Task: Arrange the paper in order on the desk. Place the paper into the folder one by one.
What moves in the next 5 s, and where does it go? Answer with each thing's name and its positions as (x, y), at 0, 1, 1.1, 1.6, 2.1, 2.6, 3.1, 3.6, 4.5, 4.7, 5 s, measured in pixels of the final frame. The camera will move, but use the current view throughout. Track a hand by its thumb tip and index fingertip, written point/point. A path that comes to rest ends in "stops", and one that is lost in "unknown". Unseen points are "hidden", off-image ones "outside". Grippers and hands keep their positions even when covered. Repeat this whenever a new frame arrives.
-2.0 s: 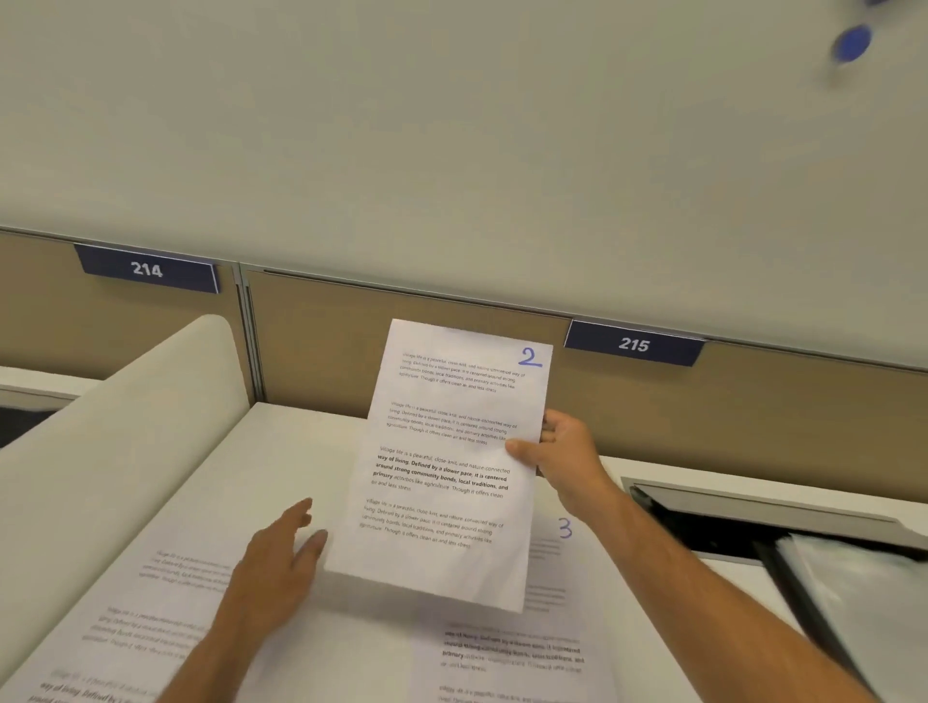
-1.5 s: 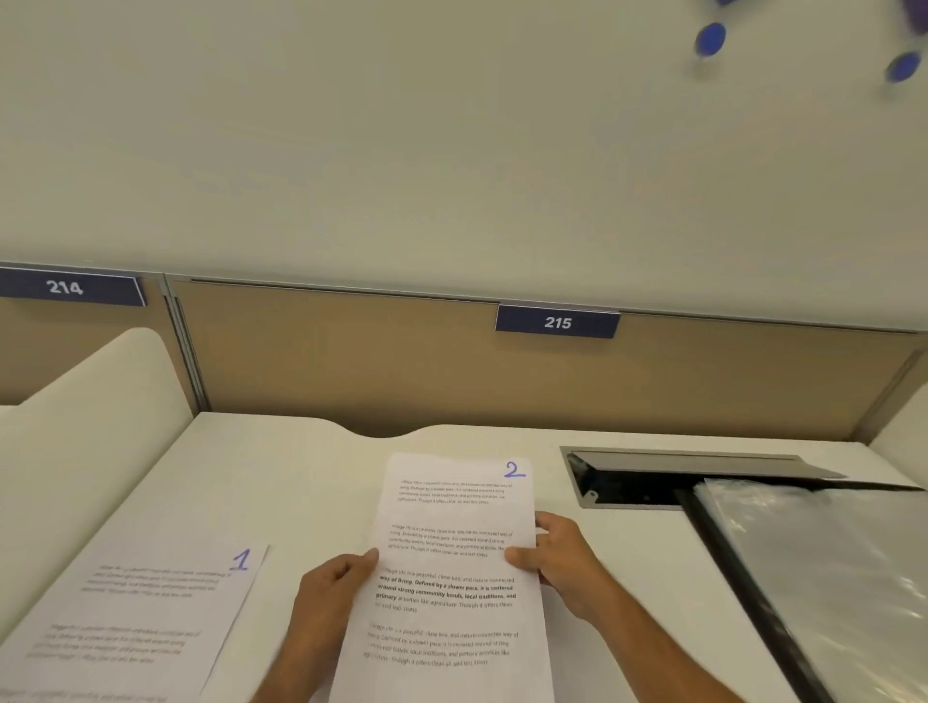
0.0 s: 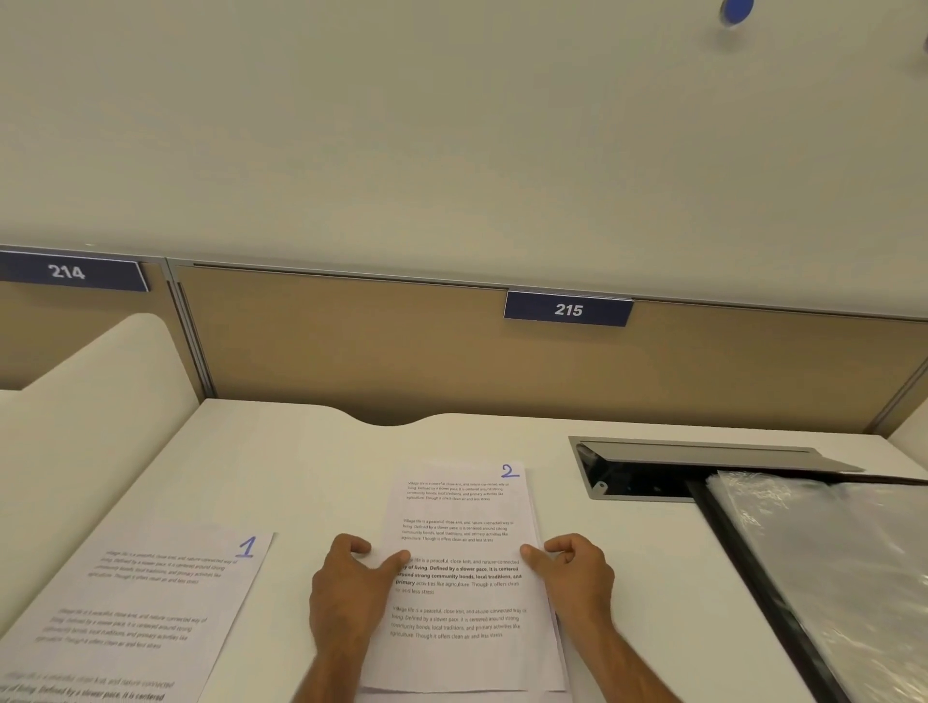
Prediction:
paper sheet numbered 1: (142, 631) (142, 631) (142, 631) (142, 631) outside (311, 562) (450, 535) (459, 545) stops
left hand: (405, 548)/(369, 550) (200, 600)/(174, 579) (185, 620)/(152, 580) (173, 629)/(136, 568) (154, 619)/(118, 561) (222, 536)/(228, 541) (384, 510)/(385, 524) (395, 510)/(387, 531) (390, 525)/(384, 531) (413, 529)/(401, 523) (536, 590)/(486, 509)
right hand: (524, 550)/(546, 554) (287, 586)/(315, 533) (235, 614)/(286, 535) (204, 604)/(272, 521) (185, 619)/(208, 630) (396, 507)/(392, 507) (511, 534)/(511, 525) (513, 542)/(523, 532) (530, 525)/(541, 527) (542, 533)/(550, 532) (615, 616)/(624, 541)

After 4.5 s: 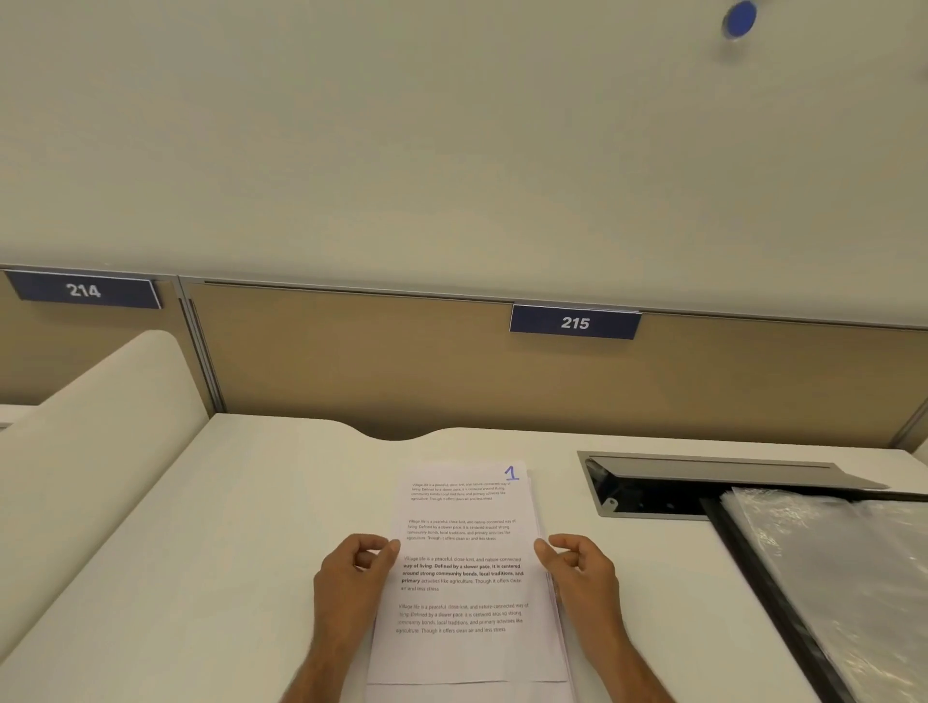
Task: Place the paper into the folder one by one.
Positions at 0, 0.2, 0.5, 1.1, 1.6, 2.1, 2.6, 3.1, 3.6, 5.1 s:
black zip folder with clear sleeves: (838, 587) (838, 587) (838, 587) (838, 587) outside outside outside (887, 659) (857, 661) (846, 680)
left hand: (394, 542)/(388, 549) (416, 547)/(405, 540) (540, 614)/(491, 527) (850, 692)/(732, 567) (882, 674)/(815, 637) outside/(799, 617) outside/(750, 645) outside/(691, 651) outside/(648, 652) outside/(578, 693)
right hand: (537, 543)/(549, 546) (549, 553)/(557, 550) (624, 642)/(634, 562) outside/(916, 619) outside outside outside/(924, 644) outside/(854, 690) outside/(836, 641) outside

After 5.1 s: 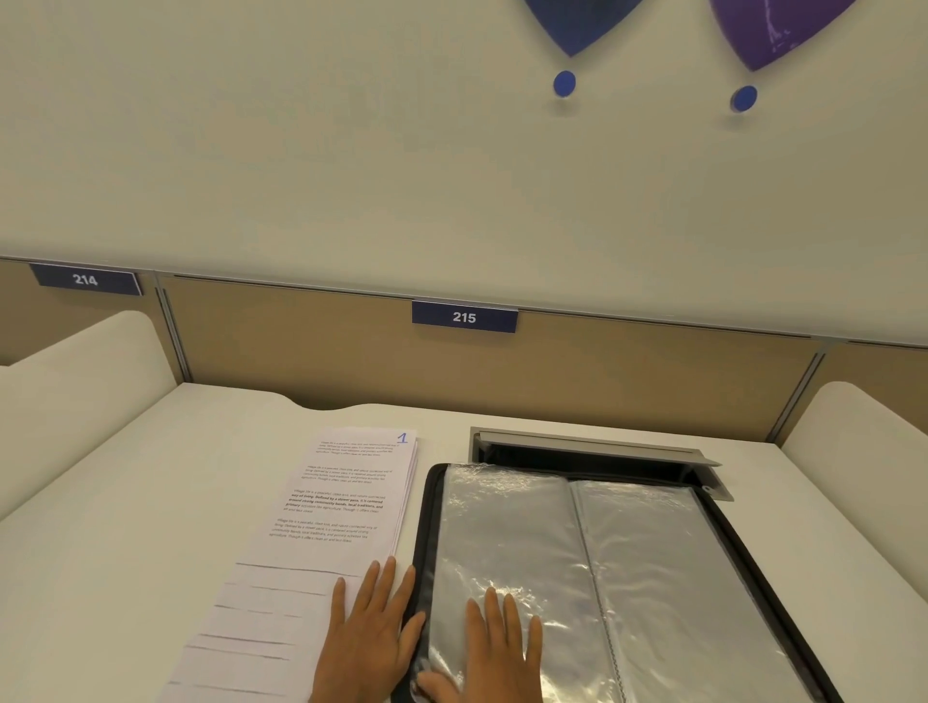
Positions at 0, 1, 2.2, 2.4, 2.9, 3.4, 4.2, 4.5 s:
black zip folder with clear sleeves: (594, 587) (595, 605) (595, 603) (595, 603) (585, 579) (580, 552) stops
left hand: (416, 610)/(403, 593) (417, 610)/(404, 595) (415, 613)/(402, 592) (416, 613)/(402, 590) (499, 589)/(474, 550) (503, 587)/(475, 542) (505, 590)/(477, 545) (512, 594)/(484, 561)
right hand: (420, 659)/(471, 615) (763, 646)/(775, 645) (699, 633)/(731, 598) (693, 631)/(725, 603) (608, 549)/(634, 512) (634, 534)/(667, 510) (628, 514)/(657, 489) (627, 514)/(654, 491)

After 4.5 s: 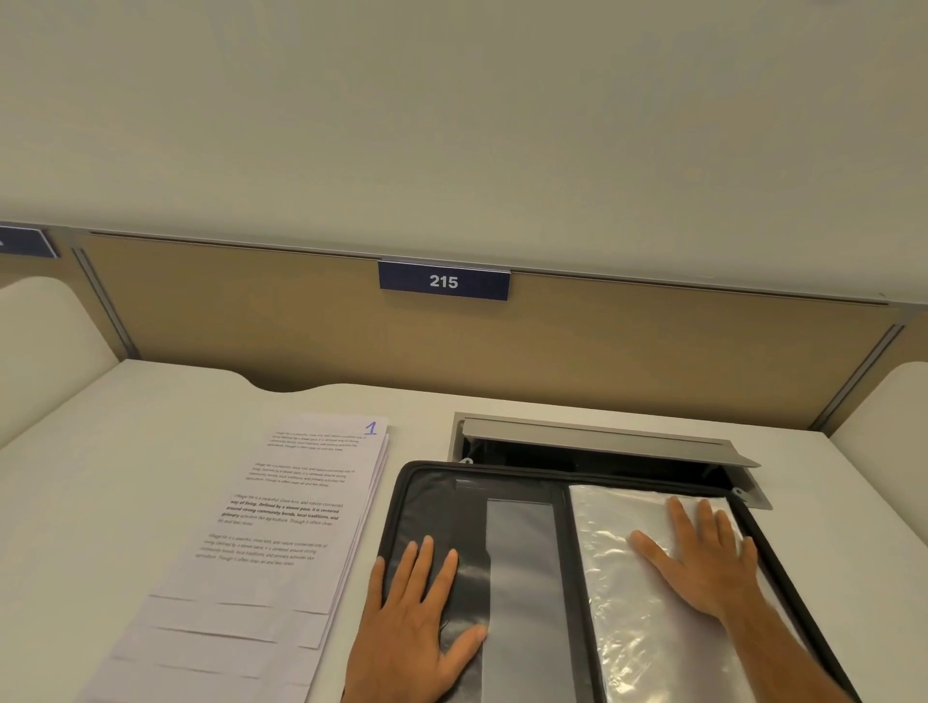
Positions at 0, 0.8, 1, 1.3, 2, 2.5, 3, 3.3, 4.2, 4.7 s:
paper sheet numbered 1: (284, 510) (284, 510) (284, 510) (283, 508) (279, 501) (311, 484) (464, 537) (573, 549) (755, 435) (744, 452)
black zip folder with clear sleeves: (577, 594) (577, 594) (577, 594) (577, 594) (577, 594) (577, 594) (577, 594) (577, 594) (565, 575) (566, 614)
left hand: (487, 641)/(458, 587) (317, 537)/(296, 506) (317, 542)/(297, 504) (317, 540)/(295, 500) (317, 540)/(295, 501) (303, 508)/(273, 459) (399, 540)/(374, 496) (496, 548)/(467, 505) (629, 504)/(598, 475) (628, 548)/(603, 514)
right hand: (639, 533)/(674, 498) (355, 465)/(387, 420) (342, 463)/(381, 410) (341, 469)/(375, 422) (333, 483)/(344, 483) (365, 462)/(371, 449) (528, 513)/(525, 498) (617, 553)/(611, 532) (772, 465)/(769, 446) (757, 478)/(747, 463)

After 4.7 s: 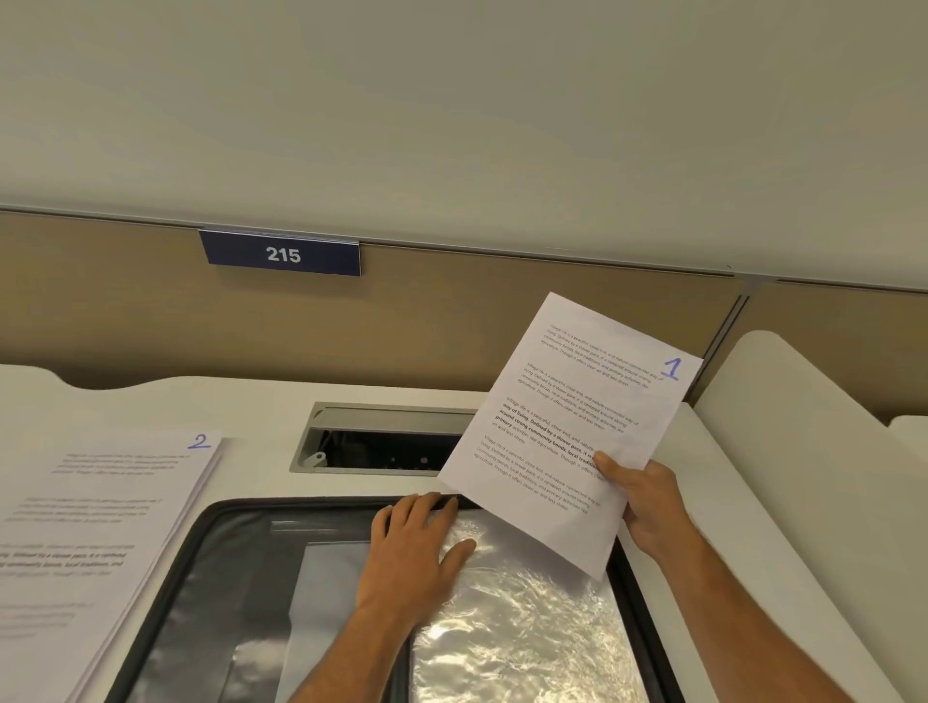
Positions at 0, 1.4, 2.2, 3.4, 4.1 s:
paper sheet numbered 1: (571, 429) (562, 376) (544, 357) (537, 429) (502, 518)
black zip folder with clear sleeves: (403, 616) (401, 634) stops
left hand: (470, 538)/(456, 503) (459, 531)/(460, 528) (455, 527)/(458, 536) (455, 516)/(446, 514) (458, 515)/(454, 511)
right hand: (590, 455)/(595, 438) (568, 426)/(573, 406) (541, 410)/(556, 398) (564, 463)/(560, 440) (548, 492)/(540, 488)

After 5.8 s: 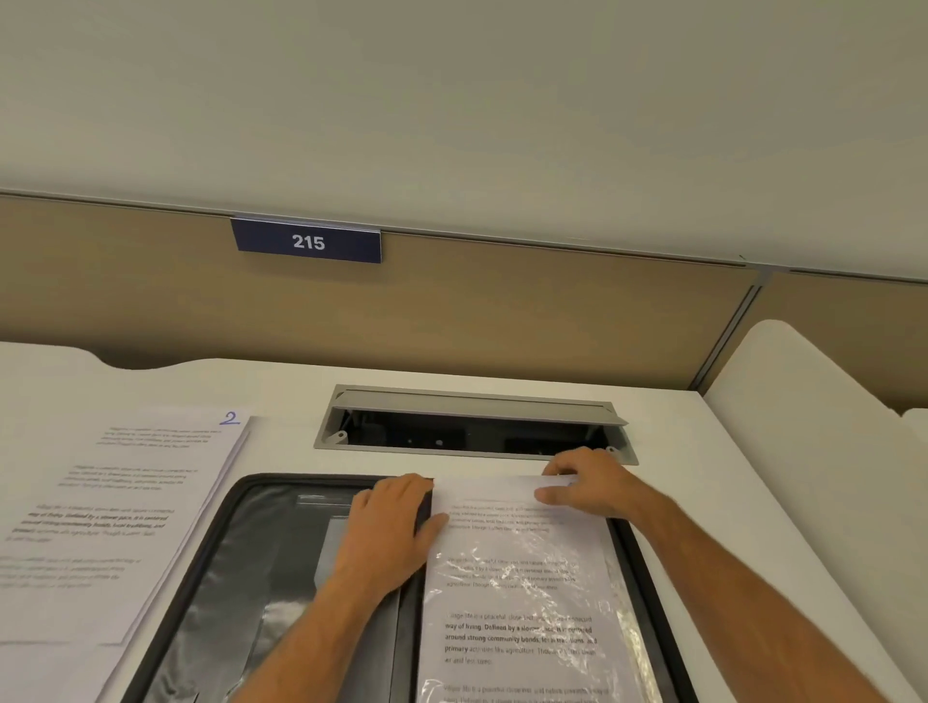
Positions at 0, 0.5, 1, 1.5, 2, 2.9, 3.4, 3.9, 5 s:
paper sheet numbered 1: (529, 609) (531, 653) (531, 653) (531, 653) (537, 664) outside outside (258, 684) (276, 633)
left hand: (451, 509)/(432, 480) (409, 579)/(376, 503) (409, 582)/(378, 505) (410, 582)/(377, 505) (407, 583)/(376, 505) (464, 558)/(444, 548) (373, 519)/(353, 535) (199, 584)/(202, 549) (138, 577)/(147, 565)
right hand: (534, 493)/(544, 483) (530, 525)/(527, 520) (515, 526)/(524, 525) (553, 537)/(566, 533) (561, 513)/(579, 491) (557, 595)/(556, 582) (351, 591)/(340, 591) (338, 609)/(375, 580) (280, 612)/(360, 535)

